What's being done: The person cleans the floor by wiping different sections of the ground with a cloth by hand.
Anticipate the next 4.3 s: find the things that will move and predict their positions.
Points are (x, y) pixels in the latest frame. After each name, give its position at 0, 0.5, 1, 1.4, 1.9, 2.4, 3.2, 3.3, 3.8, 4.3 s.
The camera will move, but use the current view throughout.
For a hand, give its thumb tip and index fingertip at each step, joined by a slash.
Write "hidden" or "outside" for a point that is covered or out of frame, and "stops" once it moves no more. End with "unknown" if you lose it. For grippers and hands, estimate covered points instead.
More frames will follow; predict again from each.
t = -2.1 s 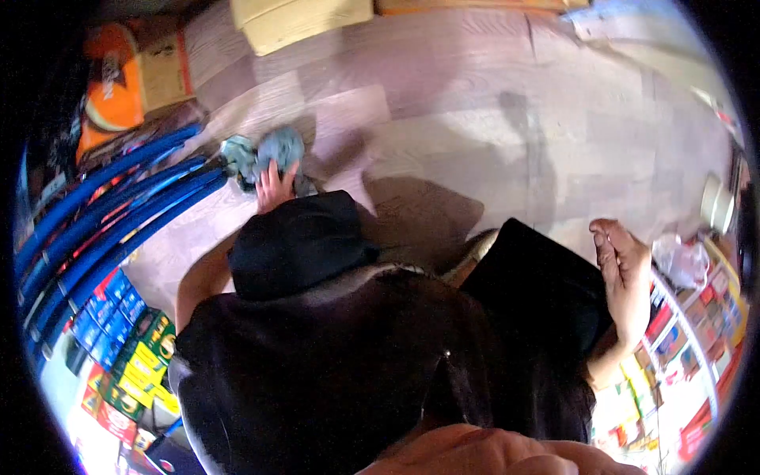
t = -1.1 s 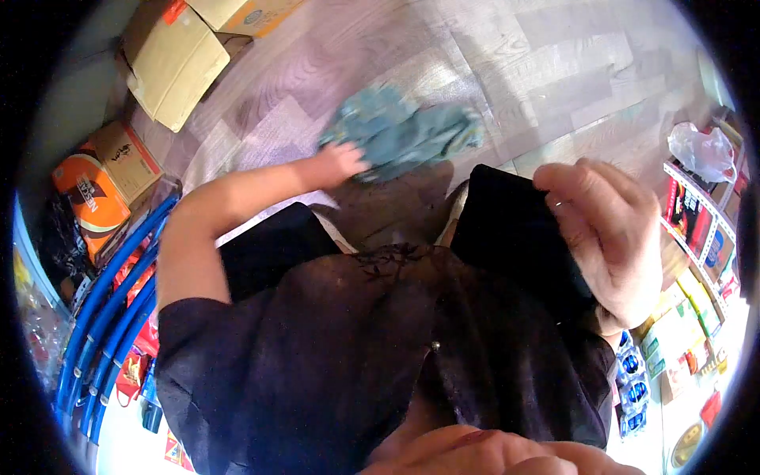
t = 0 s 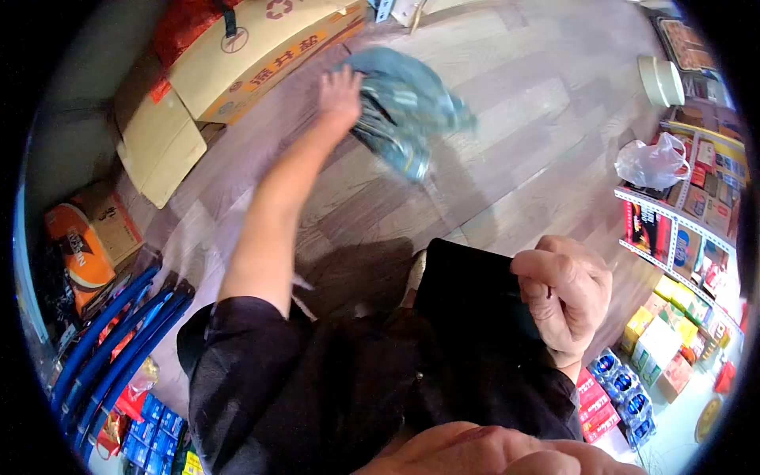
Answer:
blue-green striped cloth: (401, 107) (197, 219) (250, 164) (286, 192) (215, 211) (290, 248) (208, 215) (209, 213) (174, 226) (229, 265)
left hand: (350, 97)/(356, 76) (202, 259)/(177, 238) (265, 183)/(240, 157) (274, 249)/(280, 217) (205, 244)/(188, 225) (307, 298)/(321, 281) (228, 220)/(202, 207) (216, 218)/(195, 199) (190, 244)/(167, 231) (245, 281)/(227, 261)
right hand: (514, 286)/(512, 262) (455, 295)/(450, 275) (402, 310)/(397, 294) (356, 316)/(361, 298) (381, 348)/(374, 331) (368, 355)/(365, 339) (303, 292)/(314, 278) (294, 287)/(306, 274) (317, 285)/(334, 269) (421, 301)/(408, 278)

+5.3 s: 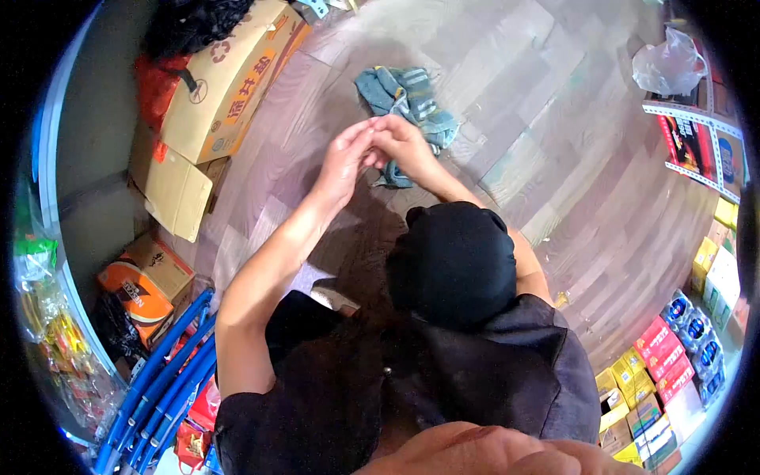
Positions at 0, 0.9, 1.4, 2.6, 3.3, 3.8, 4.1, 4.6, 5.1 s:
blue-green striped cloth: (406, 104) (470, 129) (523, 77) (383, 74) (598, 226) (431, 172) (399, 184) (584, 150) (526, 40)
left hand: (371, 128)/(383, 123) (277, 240)/(283, 242) (304, 280)/(310, 280) (319, 280)/(324, 280) (313, 282)/(318, 281) (318, 294)/(321, 292) (322, 292)/(326, 292) (312, 299)/(316, 300) (304, 289)/(309, 286)
right hand: (375, 134)/(372, 132) (503, 119)/(506, 103) (495, 63)/(514, 55) (361, 103)/(343, 98) (581, 216)/(594, 225) (419, 208)/(408, 197) (392, 205)/(381, 203) (584, 165)/(595, 160) (514, 29)/(533, 30)

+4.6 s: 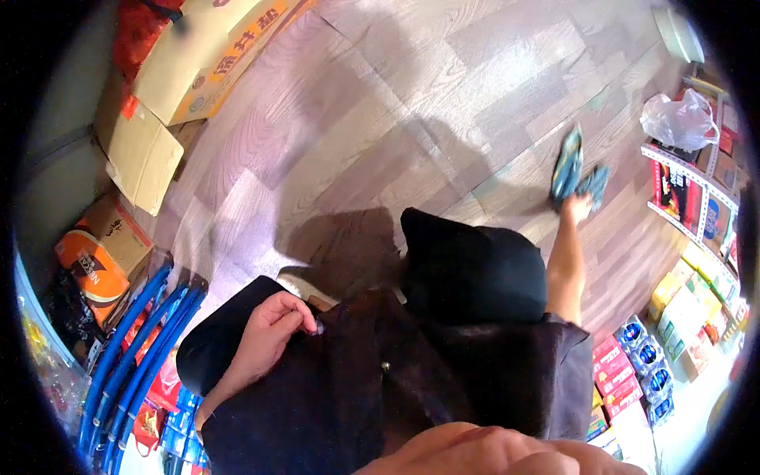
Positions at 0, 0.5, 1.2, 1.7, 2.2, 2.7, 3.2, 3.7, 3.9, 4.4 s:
blue-green striped cloth: (577, 176) (553, 59) (478, 5) (455, 100) (439, 81) (350, 223) (365, 83) (225, 237) (241, 143) (245, 144)
left hand: (301, 313)/(306, 314) (290, 299)/(296, 295) (301, 295)/(307, 291) (304, 319)/(308, 318) (291, 334)/(294, 336) (302, 309)/(307, 307) (231, 364)/(240, 362) (196, 386)/(203, 386) (195, 391)/(198, 390) (191, 388)/(195, 387)
right hand: (575, 191)/(587, 189) (548, 47)/(563, 52) (551, 49)/(556, 50) (413, 210)/(408, 198) (468, 46)/(496, 41) (369, 251)/(356, 251) (360, 112)/(343, 97) (231, 241)/(226, 238) (238, 129)/(226, 126) (239, 172)/(230, 147)

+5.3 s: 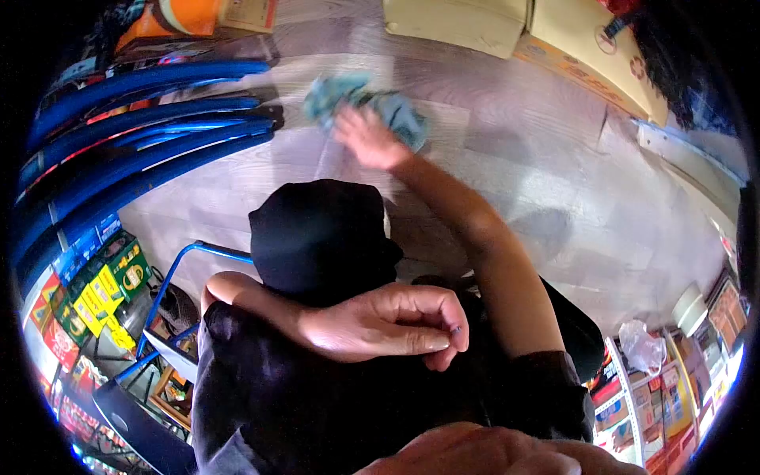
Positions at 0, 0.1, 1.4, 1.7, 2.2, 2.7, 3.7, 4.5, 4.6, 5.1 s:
blue-green striped cloth: (362, 109) (363, 134) (606, 278) (591, 324) (589, 326) (583, 315) (574, 342) (617, 221) (631, 214) (675, 255)
left hand: (447, 348)/(456, 349) (454, 350)/(458, 353) (566, 259)/(563, 253) (639, 312)/(638, 302) (678, 366)/(675, 362) (667, 347)/(664, 345) (691, 266)/(689, 265) (695, 289)/(692, 287) (698, 291)/(694, 290) (704, 289)/(701, 285)
right hand: (350, 138)/(336, 124) (344, 169)/(333, 162) (598, 292)/(605, 282) (588, 324)/(594, 324) (585, 326)/(592, 326) (571, 318)/(583, 315) (582, 342)/(571, 353) (612, 231)/(612, 226) (633, 219)/(634, 213) (669, 248)/(676, 248)

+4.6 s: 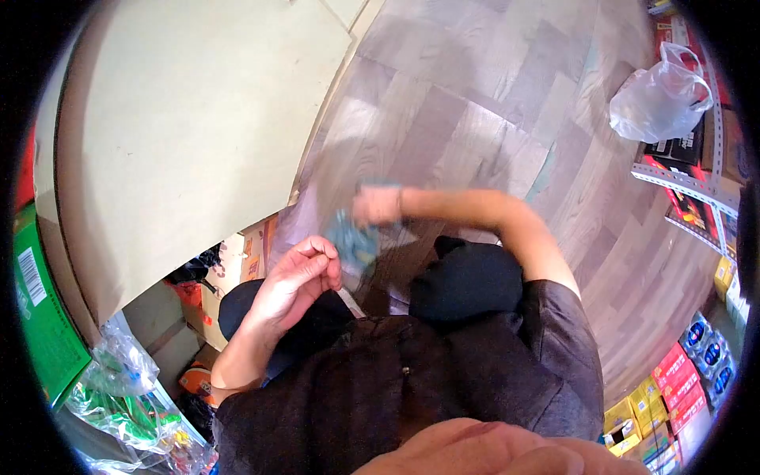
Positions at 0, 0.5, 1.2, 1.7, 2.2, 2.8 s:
blue-green striped cloth: (356, 232) (478, 44) (337, 160) (522, 93) (441, 185) (540, 241)
left hand: (325, 255)/(332, 256) (307, 244)/(316, 240) (311, 225)/(322, 220) (303, 231)/(311, 228) (346, 211)/(352, 208) (369, 194)/(373, 190)
right hand: (370, 217)/(361, 218) (465, 63)/(465, 42) (370, 149)/(358, 148) (517, 122)/(517, 99) (479, 186)/(468, 180) (538, 277)/(545, 256)

